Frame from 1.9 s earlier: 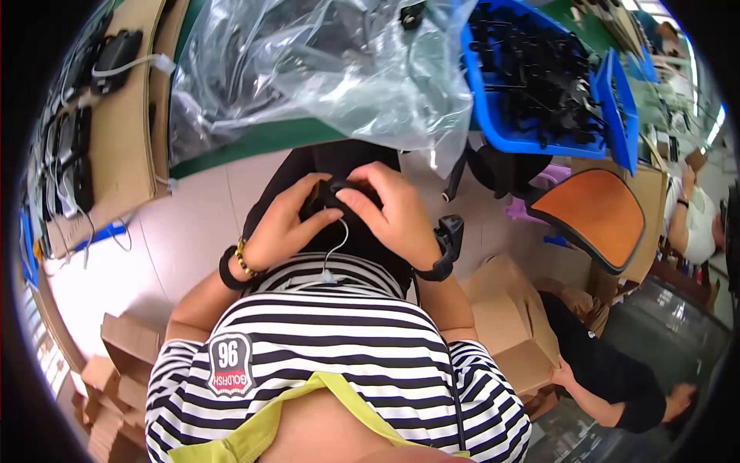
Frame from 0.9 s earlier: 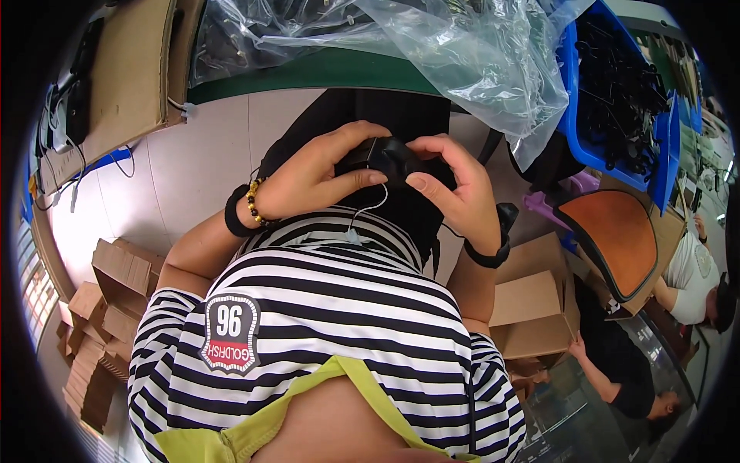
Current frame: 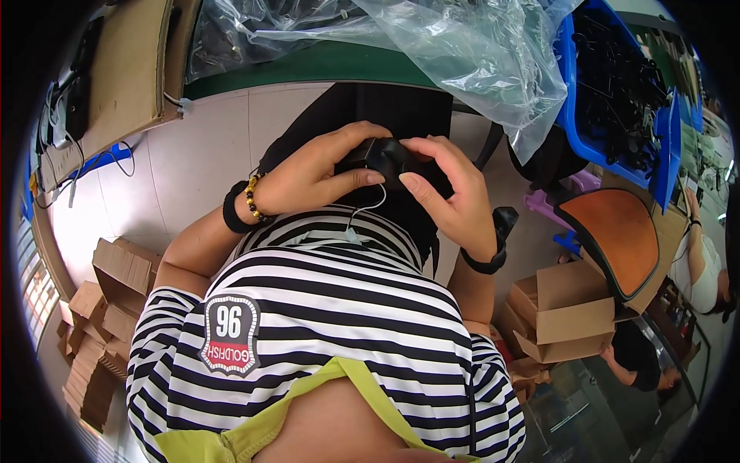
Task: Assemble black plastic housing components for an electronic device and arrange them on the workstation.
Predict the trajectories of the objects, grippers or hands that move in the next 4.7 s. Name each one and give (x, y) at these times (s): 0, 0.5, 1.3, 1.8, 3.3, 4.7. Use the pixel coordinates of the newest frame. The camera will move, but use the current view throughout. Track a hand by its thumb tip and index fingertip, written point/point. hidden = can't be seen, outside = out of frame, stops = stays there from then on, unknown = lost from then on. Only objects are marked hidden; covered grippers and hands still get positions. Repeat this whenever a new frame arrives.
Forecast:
left hand: (374, 183)/(393, 144) (372, 183)/(390, 142) (374, 184)/(383, 139) (374, 177)/(381, 134) (197, 134)/(161, 97) (267, 141)/(226, 45)

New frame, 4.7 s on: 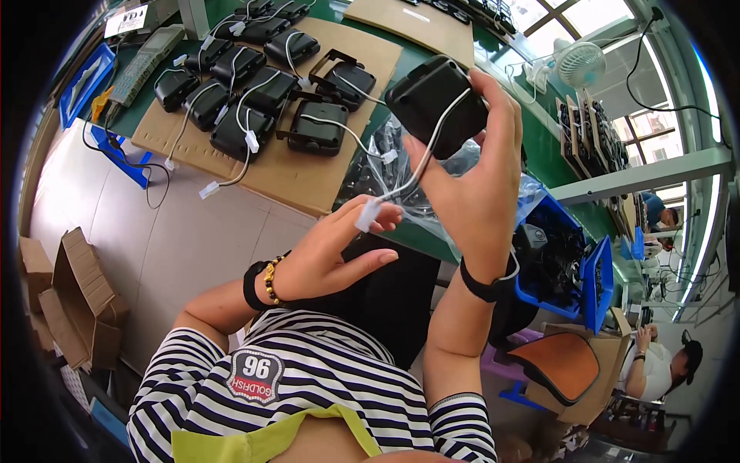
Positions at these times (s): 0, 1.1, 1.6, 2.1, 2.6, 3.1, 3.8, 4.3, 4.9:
black housing with white cable: (437, 104) (401, 276) (401, 275) (402, 282) (404, 283) (401, 291) (384, 291) (385, 288) (397, 283)
black U-shaped bracket: hidden (527, 240) (538, 266) (427, 290) (417, 296) (411, 305) (396, 303) (397, 299) (408, 297)
left hand: (388, 261)/(400, 207) (385, 263)/(402, 251) (390, 261)/(402, 250) (399, 272)/(407, 265) (400, 277)/(410, 268) (396, 293)/(405, 284) (380, 291)/(391, 279) (383, 290)/(392, 280) (391, 287)/(397, 275)
right hand: (415, 138)/(477, 74) (530, 245)/(538, 237) (523, 269)/(532, 260) (428, 326)/(411, 306) (411, 335)/(397, 315) (505, 224)/(507, 214) (464, 213)/(471, 197) (464, 208)/(469, 195) (486, 279)/(489, 261)

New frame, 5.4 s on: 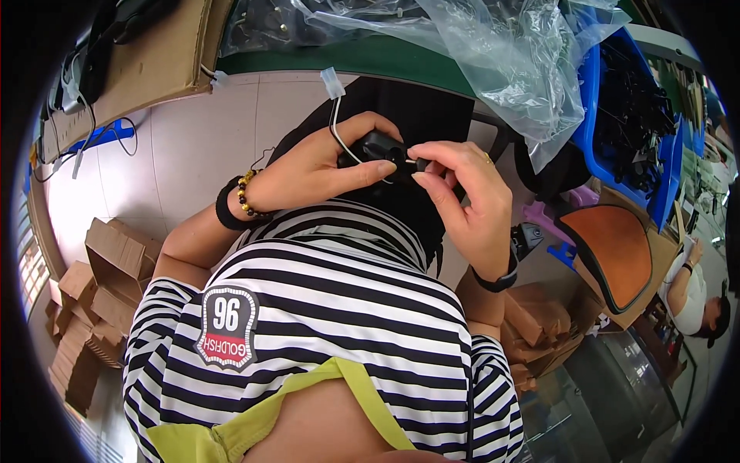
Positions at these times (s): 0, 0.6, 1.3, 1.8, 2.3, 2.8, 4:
black housing with white cable: (379, 156) (376, 169) (374, 170) (383, 168) (393, 164) (372, 156) (362, 143)
small black screw: (416, 163) (399, 179) hidden hidden hidden hidden hidden
left hand: (390, 169)/(396, 141) (387, 189)/(399, 159) (379, 191)/(393, 154) (388, 188)/(399, 150) (397, 186)/(410, 149) (370, 176)/(386, 146) (368, 165)/(383, 135)
right hand: (427, 171)/(425, 146) (411, 185)/(403, 164) (399, 183)/(407, 165) (393, 174)/(419, 171) (391, 157)/(418, 159) (391, 174)/(408, 163) (378, 160)/(398, 148)

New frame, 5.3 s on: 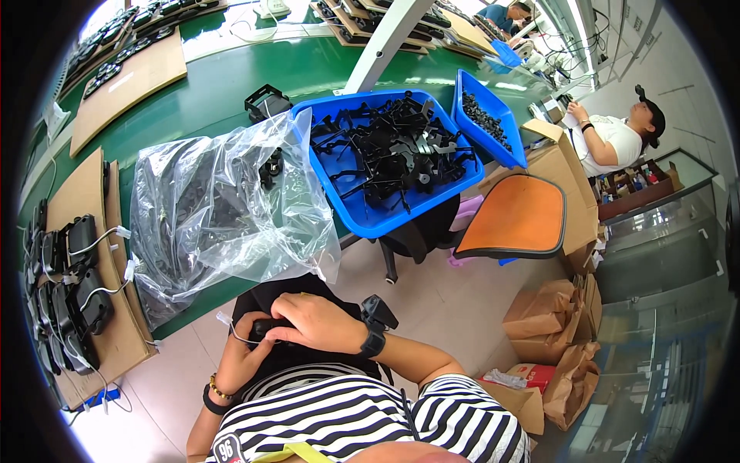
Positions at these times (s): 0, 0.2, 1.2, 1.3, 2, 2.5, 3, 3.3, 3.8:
right hand: (276, 334)/(283, 317) (271, 335)/(277, 319) (268, 333)/(275, 315) (267, 331)/(276, 314) (275, 333)/(283, 315) (275, 337)/(282, 319) (275, 342)/(286, 323) (347, 312)/(345, 278) (309, 341)/(291, 313)

